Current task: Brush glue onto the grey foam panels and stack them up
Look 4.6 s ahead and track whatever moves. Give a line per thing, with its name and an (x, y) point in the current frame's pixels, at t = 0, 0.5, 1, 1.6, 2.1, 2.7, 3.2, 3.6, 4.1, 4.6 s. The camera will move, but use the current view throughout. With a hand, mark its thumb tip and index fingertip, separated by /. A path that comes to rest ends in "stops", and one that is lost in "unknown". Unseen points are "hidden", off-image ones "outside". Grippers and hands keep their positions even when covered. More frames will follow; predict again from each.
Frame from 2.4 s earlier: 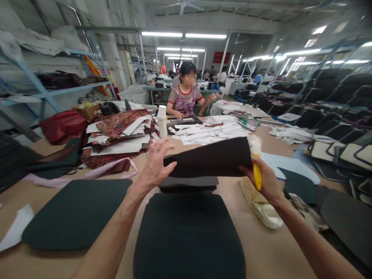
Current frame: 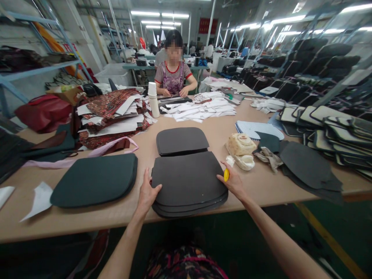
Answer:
yellow-handled glue brush: (227, 170) (227, 171) (228, 170) (229, 170) (230, 170) (223, 177) (221, 182) (221, 182) (219, 184) (218, 184)
left hand: (162, 183)/(148, 167) (162, 184)/(154, 167) (162, 183)/(162, 174) (163, 182)/(161, 174) (163, 182)/(161, 174) (161, 186)/(162, 175) (161, 187)/(162, 177) (159, 188)/(160, 177) (157, 189)/(168, 182) (184, 176)/(187, 166)
right hand: (218, 174)/(219, 162) (219, 176)/(219, 162) (220, 175)/(221, 161) (222, 176)/(221, 163) (223, 176)/(221, 163) (216, 182)/(214, 173) (211, 187)/(212, 180) (211, 188)/(212, 181) (212, 187)/(210, 181) (213, 187)/(209, 181)

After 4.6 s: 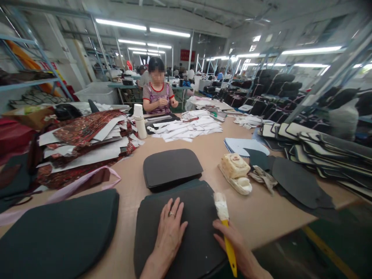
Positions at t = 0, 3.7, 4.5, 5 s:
bunch of grey foam panels: (181, 236) (160, 223) (182, 228) (186, 225)
yellow-handled glue brush: (226, 230) hidden (202, 209) (208, 193)
left hand: (182, 223)/(185, 207) (137, 233)/(143, 222) (170, 215)/(171, 200) (171, 213)/(172, 198)

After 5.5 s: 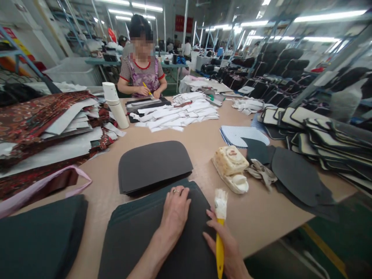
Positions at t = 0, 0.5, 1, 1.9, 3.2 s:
bunch of grey foam panels: (160, 244) (173, 227) (177, 215) (175, 217) (174, 261)
yellow-handled glue brush: (220, 229) (224, 224) (224, 217) (225, 217) (201, 208)
left hand: (184, 201)/(188, 194) (191, 191)/(192, 193) (192, 188)/(191, 191) (192, 188)/(191, 184) (166, 238)/(157, 217)
right hand: (208, 233)/(207, 225) (215, 230)/(211, 225) (216, 225)/(213, 219) (216, 225)/(214, 219) (196, 214)/(192, 210)

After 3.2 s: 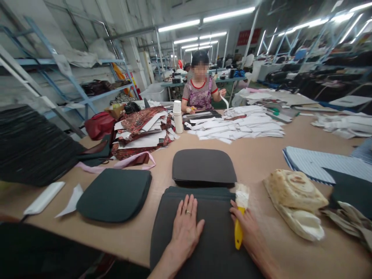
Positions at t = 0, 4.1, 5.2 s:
bunch of grey foam panels: (206, 240) (204, 227) (204, 227)
yellow-handled glue brush: (240, 215) (327, 201) (321, 197)
right hand: (233, 217)/(229, 212) (307, 198)/(313, 200) (304, 196)/(313, 201)

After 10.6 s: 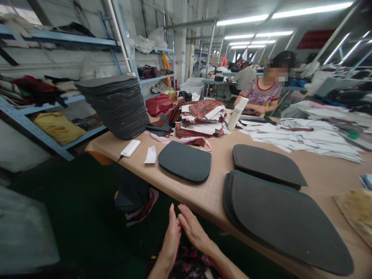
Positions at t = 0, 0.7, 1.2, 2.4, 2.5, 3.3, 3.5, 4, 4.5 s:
right hand: (180, 216)/(178, 206) (181, 209)/(182, 217) (180, 214)/(182, 220) (185, 208)/(185, 214) (188, 206)/(187, 213) (183, 219)/(178, 212) (177, 244)/(166, 219) (177, 252)/(167, 223) (186, 236)/(174, 213)

